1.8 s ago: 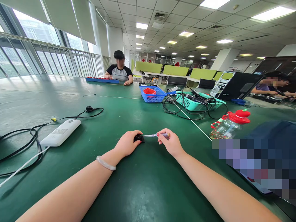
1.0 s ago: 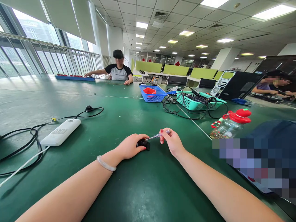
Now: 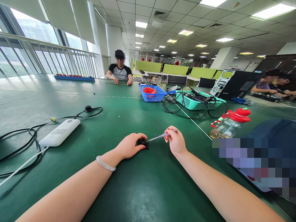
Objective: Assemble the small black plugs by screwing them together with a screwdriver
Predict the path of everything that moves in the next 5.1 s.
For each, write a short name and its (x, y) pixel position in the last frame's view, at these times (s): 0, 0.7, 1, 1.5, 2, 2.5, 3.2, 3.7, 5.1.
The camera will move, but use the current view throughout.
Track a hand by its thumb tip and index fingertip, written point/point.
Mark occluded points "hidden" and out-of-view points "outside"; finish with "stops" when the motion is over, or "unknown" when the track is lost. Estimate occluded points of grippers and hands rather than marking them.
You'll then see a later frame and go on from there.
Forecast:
right hand: (166, 129)/(167, 134) (167, 130)/(166, 135) (165, 134)/(164, 136) (166, 130)/(165, 135) (164, 127)/(163, 134) (164, 128)/(162, 130) (164, 129)/(164, 133) (163, 133)/(161, 137) (159, 137)/(158, 140)

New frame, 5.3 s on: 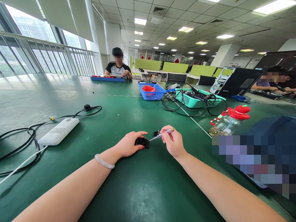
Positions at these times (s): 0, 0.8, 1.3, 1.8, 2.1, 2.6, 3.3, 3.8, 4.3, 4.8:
clear-handled screwdriver: (161, 135) (160, 139) (160, 136) (161, 141) (155, 146) (151, 150) (163, 139) (171, 129) (170, 130) (168, 131)
black rectangular plug cover: hidden hidden hidden hidden hidden hidden (142, 141) (145, 133) (138, 136) hidden
small black plug insert with metal contacts: (156, 133) (156, 133) (156, 133) (156, 133) (156, 133) (156, 133) (156, 133) (156, 133) (156, 133) (151, 137)
left hand: (143, 147)/(148, 134) (144, 149)/(148, 133) (144, 149)/(148, 133) (144, 149)/(148, 133) (144, 149)/(148, 133) (145, 148)/(149, 133) (144, 147)/(148, 133) (143, 137)/(146, 129) (135, 137)/(140, 134) (143, 136)/(141, 134)
right hand: (162, 130)/(160, 135) (159, 138)/(159, 141) (159, 130)/(160, 136) (160, 140)/(160, 143) (156, 146)/(154, 149) (147, 151)/(148, 151) (162, 136)/(159, 140) (175, 125)/(170, 128) unknown

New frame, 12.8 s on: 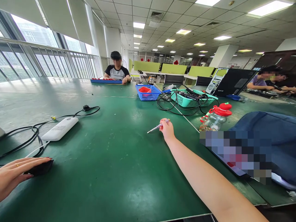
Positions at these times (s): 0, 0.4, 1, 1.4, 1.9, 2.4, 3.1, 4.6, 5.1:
clear-handled screwdriver: (158, 126) (158, 126) (155, 126) (152, 129) (156, 132) (155, 134) (155, 136) (155, 131) (159, 127)
black plug with housing: hidden (72, 152) (136, 139) (134, 139) (135, 140) stops
right hand: (161, 121)/(161, 124) (160, 121)/(161, 124) (157, 120)/(156, 124) (152, 125)/(153, 128) (160, 118)/(160, 129) (161, 117)/(159, 129) (162, 118)/(160, 130) (167, 118)/(160, 125) (173, 116)/(164, 124)

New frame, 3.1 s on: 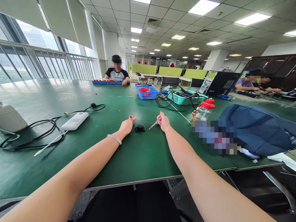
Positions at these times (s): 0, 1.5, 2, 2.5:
clear-handled screwdriver: (155, 123) (156, 120) (158, 116) hidden
left hand: (131, 115)/(137, 119) (129, 113)/(132, 117) stops
right hand: (160, 109)/(159, 118) (165, 109)/(159, 115) (169, 108)/(162, 114) unknown

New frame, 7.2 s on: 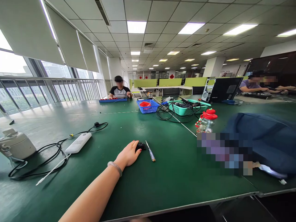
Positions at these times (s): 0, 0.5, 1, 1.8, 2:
clear-handled screwdriver: (150, 152) (150, 152) (150, 152) (148, 143) (150, 145)

